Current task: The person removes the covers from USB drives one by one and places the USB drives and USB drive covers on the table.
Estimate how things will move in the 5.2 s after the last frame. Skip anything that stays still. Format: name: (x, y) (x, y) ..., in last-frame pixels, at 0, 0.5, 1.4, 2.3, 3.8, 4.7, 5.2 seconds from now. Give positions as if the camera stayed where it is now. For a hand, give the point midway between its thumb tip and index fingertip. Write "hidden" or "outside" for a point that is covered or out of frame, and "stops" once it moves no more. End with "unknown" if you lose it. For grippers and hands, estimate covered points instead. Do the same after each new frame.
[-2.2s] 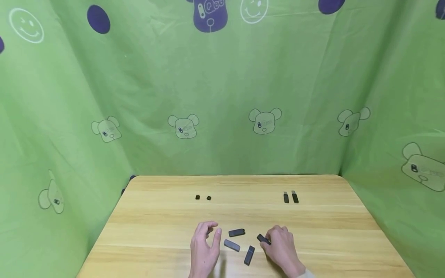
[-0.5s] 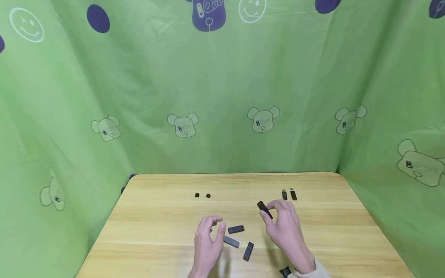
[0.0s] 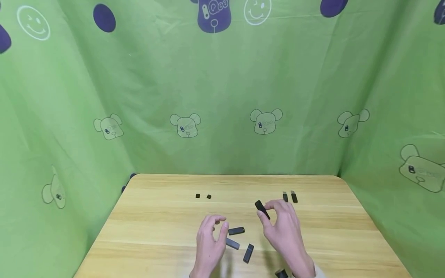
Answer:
black USB drive: (264, 211) (259, 215) (253, 223) (255, 221) (249, 214) (249, 219) (247, 227)
small black USB cover: (258, 204) (253, 208) (248, 214) (245, 215) (247, 208) (246, 214) (245, 220)
left hand: (239, 220) (250, 215) (259, 214) (256, 216) (266, 226) (254, 214) (254, 220)
right hand: (272, 209) (267, 214) (259, 221) (259, 219) (255, 215) (255, 221) (252, 228)

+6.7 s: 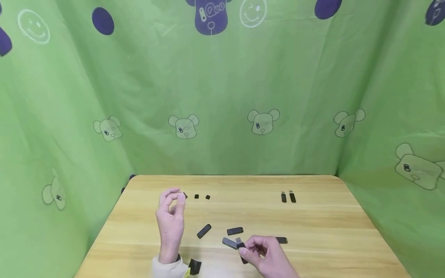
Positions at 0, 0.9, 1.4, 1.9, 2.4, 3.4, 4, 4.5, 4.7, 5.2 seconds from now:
black USB drive: (241, 246) (262, 203) (277, 184) (274, 185) (274, 195) stops
small black USB cover: (185, 196) (214, 209) (213, 213) (212, 212) (207, 211) (211, 213) (211, 213) (211, 213) (208, 210) (199, 196)
left hand: (200, 195) (224, 210) (224, 213) (222, 213) (217, 212) (221, 213) (222, 214) (221, 213) (218, 210) (210, 195)
right hand: (251, 250) (272, 204) (290, 183) (287, 186) (287, 197) (289, 197) (290, 198) (290, 198) (291, 193) (283, 181)

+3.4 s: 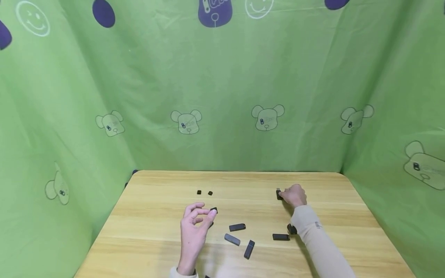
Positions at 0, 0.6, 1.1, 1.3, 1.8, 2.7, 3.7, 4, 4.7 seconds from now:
small black USB cover: (214, 210) (214, 210) (213, 210) (211, 207) (202, 192) (204, 192) (214, 188) (216, 189) (213, 192)
left hand: (224, 211) (225, 212) (224, 211) (221, 207) (213, 192) (214, 190) (224, 187) (226, 189) (222, 192)
right hand: (292, 194) (294, 195) (294, 195) (294, 190) (287, 178) (282, 196) (285, 199) (287, 200) (290, 202)

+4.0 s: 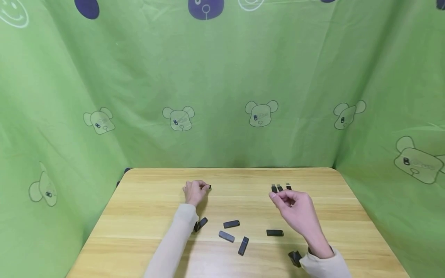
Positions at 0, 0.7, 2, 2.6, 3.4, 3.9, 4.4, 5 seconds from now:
black USB drive: (277, 232) (277, 232) (277, 232) (277, 232) (276, 232) (276, 232) (274, 223) (266, 206)
small black USB cover: (268, 232) (268, 232) (268, 232) (268, 232) (268, 232) (268, 232) (266, 221) (258, 203)
left hand: (220, 186) (217, 189) (212, 183) (207, 193) (212, 209) (215, 213) (216, 212) (219, 209)
right hand: (281, 196) (283, 199) (287, 204) (286, 212) (283, 231) (284, 233) (282, 224) (274, 206)

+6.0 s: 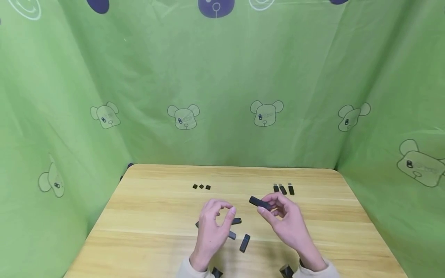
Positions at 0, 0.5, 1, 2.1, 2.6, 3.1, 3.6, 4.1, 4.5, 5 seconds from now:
black USB drive: (262, 204) (256, 213) (254, 216) (248, 219) (245, 220) (255, 224) (264, 197) (275, 175) (271, 177) (269, 187)
small black USB cover: (252, 200) (246, 207) (243, 209) (243, 211) (240, 211) (186, 179) (206, 192) (209, 196) (207, 197) (210, 200)
left hand: (246, 208) (256, 207) (256, 210) (256, 211) (252, 211) (202, 180) (216, 192) (220, 197) stops
right hand: (270, 204) (264, 211) (262, 214) (253, 223) (252, 226) (263, 232) (273, 205) (285, 181) (282, 182) (280, 192)

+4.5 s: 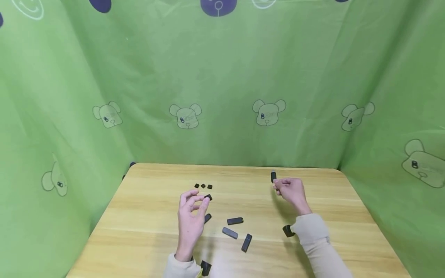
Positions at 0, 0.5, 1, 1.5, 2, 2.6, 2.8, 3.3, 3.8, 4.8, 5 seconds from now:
black USB drive: (273, 177) (272, 187) stops
small black USB cover: (209, 197) (212, 199) (214, 200) (214, 200) (213, 191) (218, 185) stops
left hand: (220, 199) (223, 201) (225, 202) (225, 201) (223, 192) (229, 185) stops
right hand: (284, 182) (282, 192) (281, 196) (282, 197) (282, 193) (282, 193) (281, 194) (281, 205) (277, 216) (279, 222) (279, 222)

